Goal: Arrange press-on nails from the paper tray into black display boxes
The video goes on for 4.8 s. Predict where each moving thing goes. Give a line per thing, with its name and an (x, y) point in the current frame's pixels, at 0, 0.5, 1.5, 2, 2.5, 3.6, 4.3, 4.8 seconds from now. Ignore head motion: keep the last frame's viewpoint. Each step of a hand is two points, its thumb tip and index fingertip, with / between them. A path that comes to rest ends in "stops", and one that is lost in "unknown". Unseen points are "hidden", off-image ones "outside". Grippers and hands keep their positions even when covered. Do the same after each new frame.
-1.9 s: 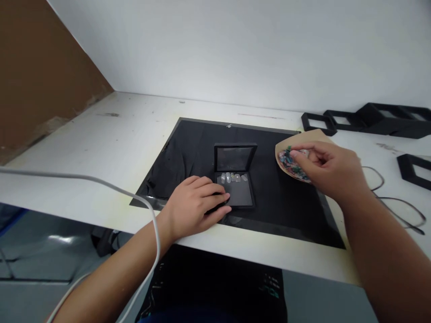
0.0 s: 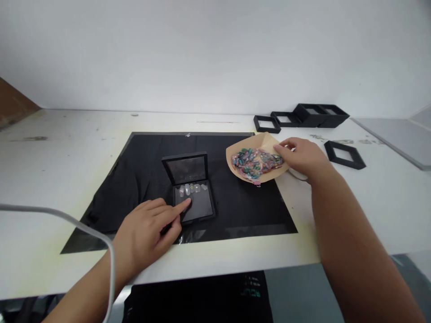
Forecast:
pale pearly press-on nail: hidden hidden hidden hidden hidden (252, 171) (252, 164) (252, 161)
left hand: (180, 216)/(192, 200) (188, 225)/(193, 197) (180, 216)/(190, 200) (179, 217)/(189, 200) (182, 219)/(189, 201) (167, 217)/(188, 201) (162, 223)/(189, 201) (169, 219)/(187, 199)
right hand: (275, 146)/(279, 150) (275, 147)/(280, 141) (248, 173)/(243, 165) (250, 170)/(246, 169) (247, 180)/(251, 177) (256, 170)/(255, 171) (250, 160)/(257, 173) (246, 159)/(252, 164)

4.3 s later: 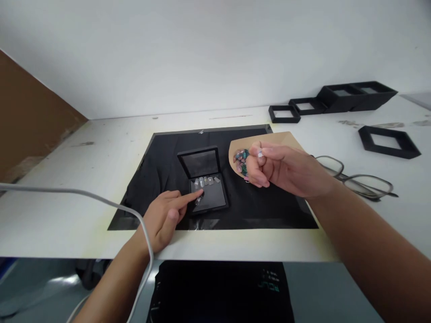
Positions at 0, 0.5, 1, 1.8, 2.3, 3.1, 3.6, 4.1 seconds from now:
silver-white decorated press-on nail: hidden hidden hidden hidden hidden (269, 151) (301, 139) (312, 138)
left hand: (178, 208)/(202, 192) (185, 206)/(201, 190) (185, 205)/(201, 192) (198, 204)/(201, 193) (197, 202)/(199, 192) (192, 200)/(191, 202) (188, 201)/(191, 204) (191, 211)/(200, 212)
right hand: (257, 150)/(265, 163) (255, 150)/(260, 154) (267, 124)/(255, 137) (300, 114)/(287, 130) (263, 174)/(258, 169) (270, 147)/(272, 149) (293, 132)/(298, 134) (300, 125)/(302, 134)

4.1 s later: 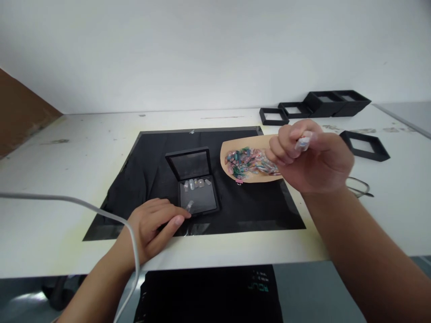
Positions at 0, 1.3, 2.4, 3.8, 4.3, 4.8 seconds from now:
silver-white decorated press-on nail: (303, 143) (194, 221) (192, 225) (197, 204) (197, 205) (196, 198)
left hand: (180, 217)/(189, 217) (195, 223)/(193, 210) (186, 236)/(188, 230) (168, 220)/(154, 241) (195, 224)/(186, 205) (195, 224)/(192, 208)
right hand: (292, 129)/(294, 138) (194, 216)/(194, 224) (191, 236)/(185, 220) (201, 210)/(198, 199) (200, 216)/(198, 209) (201, 222)/(194, 204)

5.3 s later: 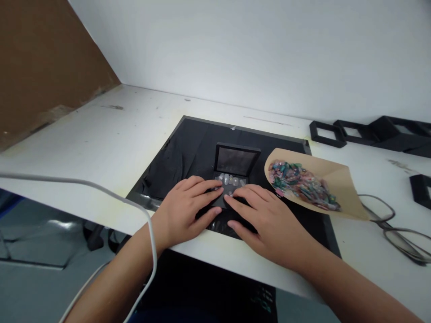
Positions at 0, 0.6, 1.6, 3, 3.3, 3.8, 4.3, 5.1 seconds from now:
left hand: (219, 207)/(226, 191) (219, 201)/(217, 179) (222, 208)/(220, 193) (225, 218)/(221, 184) (225, 218)/(223, 187) (225, 214)/(223, 187) (224, 214)/(223, 187) (220, 208)/(223, 188)
right hand: (233, 219)/(225, 198) (237, 214)/(234, 214) (235, 217)/(229, 217) (242, 215)/(232, 216) (244, 214)/(234, 216) (247, 213)/(230, 196) (243, 218)/(223, 192) (236, 210)/(227, 205)

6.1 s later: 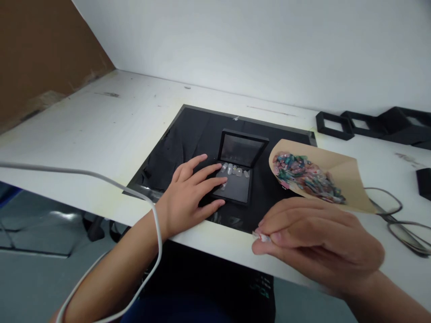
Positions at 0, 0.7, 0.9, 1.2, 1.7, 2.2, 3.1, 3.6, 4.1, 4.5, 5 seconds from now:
translucent grey press-on nail: (224, 185) (222, 182) (222, 182) (222, 181) (221, 179) (221, 179) (223, 177) hidden hidden hidden (221, 175)
silver-white decorated press-on nail: (263, 237) (224, 222) (223, 228) (230, 215) (243, 191) (236, 188) (228, 181) (227, 180) stops
left hand: (221, 199)/(225, 179) (214, 195)/(224, 177) (212, 195)/(222, 176) (211, 193)/(222, 175) (223, 209)/(230, 193) (222, 203)/(229, 189) (218, 197)/(225, 182) (216, 195)/(225, 179) (215, 195)/(225, 174) (214, 194)/(223, 171) (214, 194)/(222, 168)
right hand: (257, 242)/(267, 253) (228, 231)/(226, 216) (224, 231)/(221, 223) (221, 229)/(219, 229) (245, 190)/(241, 197) (238, 186)/(238, 197) (235, 192)/(226, 177) (234, 192)/(226, 175) (230, 198)/(225, 181) stops

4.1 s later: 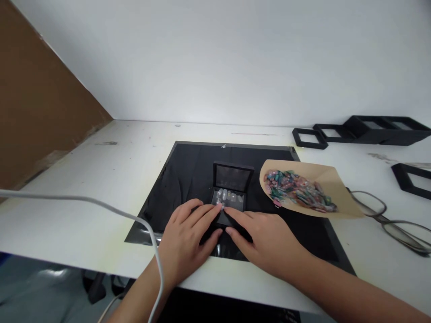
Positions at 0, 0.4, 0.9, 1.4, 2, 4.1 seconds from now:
left hand: (216, 227)/(222, 205) (215, 227)/(220, 201) (216, 226)/(219, 198) (214, 225)/(219, 200) (211, 224)/(218, 201) (199, 212)/(194, 176)
right hand: (231, 228)/(224, 210) (231, 229)/(224, 208) (231, 231)/(223, 210) (231, 232)/(222, 211) (229, 231)/(220, 207) (333, 163)/(331, 160)

